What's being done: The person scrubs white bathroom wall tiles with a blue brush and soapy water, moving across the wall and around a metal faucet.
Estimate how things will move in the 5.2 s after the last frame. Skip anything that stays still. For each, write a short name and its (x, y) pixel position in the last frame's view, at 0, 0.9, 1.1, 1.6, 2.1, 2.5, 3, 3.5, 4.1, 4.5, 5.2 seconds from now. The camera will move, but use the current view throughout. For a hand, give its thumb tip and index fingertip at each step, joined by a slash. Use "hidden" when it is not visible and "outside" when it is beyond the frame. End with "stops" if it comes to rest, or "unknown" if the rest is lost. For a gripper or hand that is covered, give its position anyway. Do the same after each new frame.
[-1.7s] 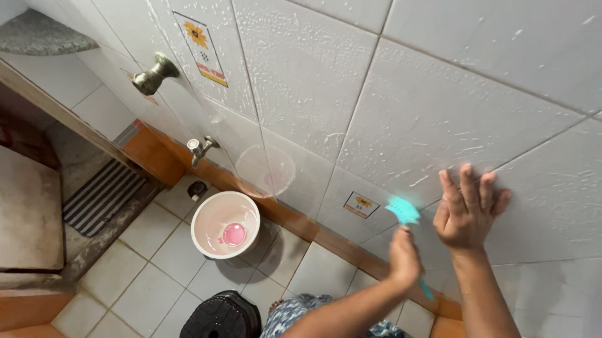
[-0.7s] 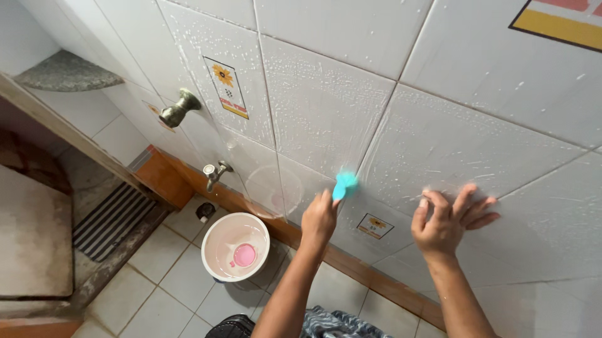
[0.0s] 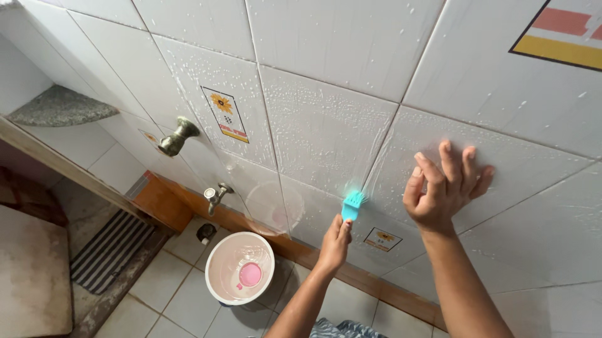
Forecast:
turquoise scrub brush: (352, 207) (352, 193) (336, 93) (302, 176) (278, 163) (272, 110) (279, 112) (277, 111) (255, 84) (267, 86) (391, 112)
left hand: (351, 214)/(353, 224) (351, 200)/(352, 215) (332, 128)/(341, 148) (300, 183)/(307, 200) (273, 169)/(283, 184) (266, 128)/(276, 146) (270, 127)/(279, 144) (275, 117)/(278, 132) (266, 97)/(241, 117) (277, 95)/(256, 117) (382, 126)/(355, 140)
right hand: (419, 169)/(419, 157) (414, 174)/(401, 173) (414, 169)/(401, 171) (406, 174)/(393, 171) (397, 174)/(383, 173) (381, 174)/(370, 171) (372, 175)/(367, 171) (385, 165)/(375, 165) (460, 146)/(442, 143) (470, 156)/(450, 154) (474, 187)/(457, 182)

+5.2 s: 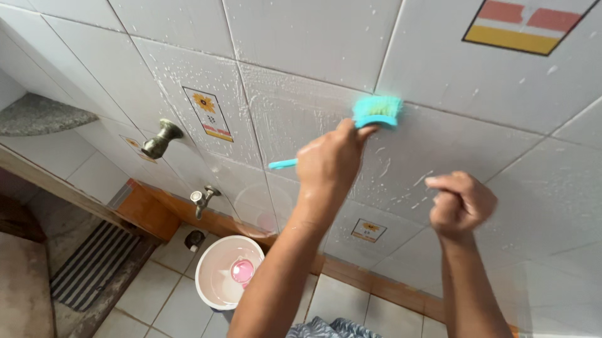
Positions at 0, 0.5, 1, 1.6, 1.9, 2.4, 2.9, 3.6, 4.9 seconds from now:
turquoise scrub brush: (374, 114) (450, 160) (499, 167) (516, 172) outside outside outside (561, 263) (559, 247)
left hand: (366, 128)/(342, 142) (429, 169)/(444, 183) (423, 180)/(421, 165) (415, 176)/(391, 138) (433, 193)/(427, 156) (513, 204)/(525, 171) (534, 203)/(570, 185) (502, 227)/(527, 224) (465, 241)/(474, 236)
right hand: (458, 182)/(442, 178) (441, 176)/(451, 150) (492, 179)/(504, 166) (536, 191)/(548, 194) outside outside outside (571, 267)/(541, 265) (564, 256)/(538, 262)

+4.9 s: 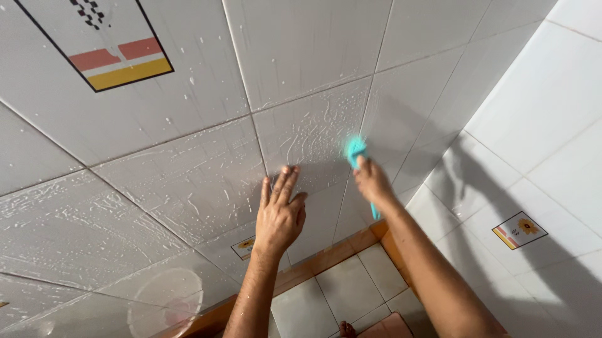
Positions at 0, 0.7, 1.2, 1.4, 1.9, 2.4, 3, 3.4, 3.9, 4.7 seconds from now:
turquoise scrub brush: (357, 153) (359, 116) (353, 180) (315, 150) (281, 192) (282, 208) (282, 207) (263, 134) (302, 209) (272, 143)
left hand: (300, 202)/(303, 193) (278, 211)/(268, 182) (276, 227)/(261, 198) (279, 230)/(267, 206) (228, 228)/(196, 200) (234, 217)/(208, 174) (233, 226)/(212, 189) (244, 261)/(238, 224) (247, 272)/(225, 234) (275, 253)/(230, 230)
right hand: (362, 158)/(357, 171) (366, 125)/(358, 143) (354, 180)/(350, 193) (321, 157)/(319, 177) (286, 193)/(284, 211) (283, 206)/(281, 221) (284, 207)/(280, 219) (271, 152)/(269, 170) (312, 215)/(317, 210) (282, 164)/(275, 171)

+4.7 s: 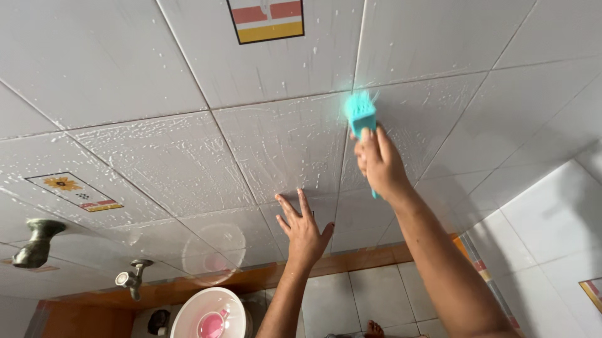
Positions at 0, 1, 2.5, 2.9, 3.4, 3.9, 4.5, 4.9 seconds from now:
turquoise scrub brush: (362, 116) (307, 195) (216, 199) (206, 190) (280, 134) (265, 204) (266, 196) (263, 194)
left hand: (332, 223)/(297, 190) (316, 235)/(328, 244) (234, 230)/(226, 223) (211, 228)/(206, 218) (273, 167)/(269, 171) (268, 222)/(267, 232) (268, 214)/(272, 224) (264, 209)/(269, 215)
right hand: (367, 138)/(356, 144) (306, 196)/(302, 208) (325, 141)/(338, 112) (274, 207)/(261, 184) (300, 154)/(290, 152) (301, 148)/(294, 150) (319, 129)/(307, 130) (288, 170)/(279, 165)

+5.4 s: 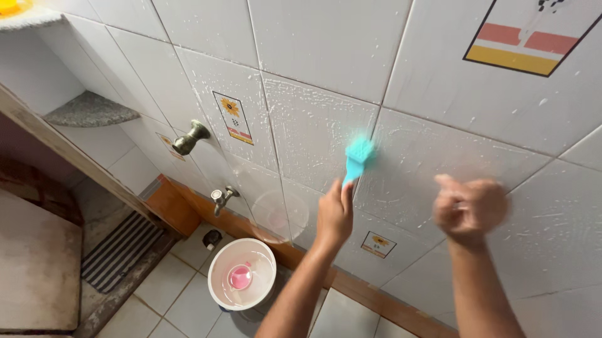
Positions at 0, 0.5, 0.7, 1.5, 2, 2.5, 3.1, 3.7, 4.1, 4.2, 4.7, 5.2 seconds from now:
turquoise scrub brush: (357, 160) (340, 117) (350, 131) (350, 119) (324, 114) (322, 109) (265, 103) (271, 85) (275, 151) (275, 114) (273, 159) (277, 182)
left hand: (350, 183)/(347, 193) (331, 149)/(328, 163) (333, 151)/(313, 160) (337, 133)/(306, 140) (322, 132)/(295, 146) (310, 127)/(284, 138) (258, 124)/(257, 136) (260, 121)/(272, 131) (266, 164)/(274, 176) (262, 144)/(270, 156) (266, 172)/(274, 183) (273, 189)/(281, 209)
right hand: (454, 186)/(444, 179) (478, 159)/(496, 139) (476, 162)/(492, 143) outside outside (471, 228)/(460, 232) (328, 186)/(349, 149) (326, 186)/(347, 147) (325, 183)/(346, 149) (326, 183)/(347, 149) (324, 180)/(344, 147) (320, 182)/(339, 152)

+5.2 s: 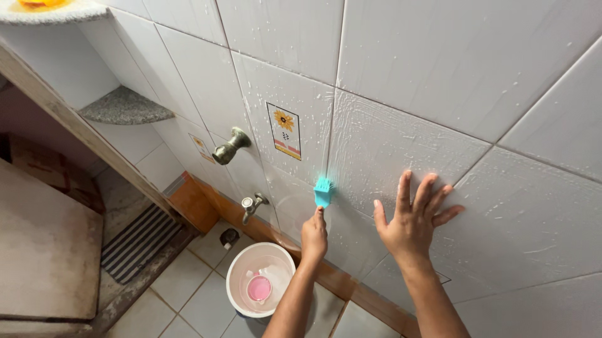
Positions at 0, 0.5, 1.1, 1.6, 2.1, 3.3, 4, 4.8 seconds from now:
turquoise scrub brush: (323, 193) (332, 171) (337, 161) (343, 192) (384, 133) (393, 164) (370, 211) (398, 225)
left hand: (319, 201)/(324, 222) (323, 185)/(323, 199) (321, 176)/(321, 184) (332, 232)/(339, 209) (314, 169)/(305, 144) (299, 148)/(308, 140) (304, 145)/(311, 129) (302, 146)/(309, 131)
right hand: (376, 202)/(410, 175) (377, 196)/(411, 167) (331, 231)/(363, 211) (325, 197)/(365, 181) (393, 146)/(385, 134) (394, 177)/(393, 166) (382, 214)/(385, 211) (406, 235)/(408, 225)

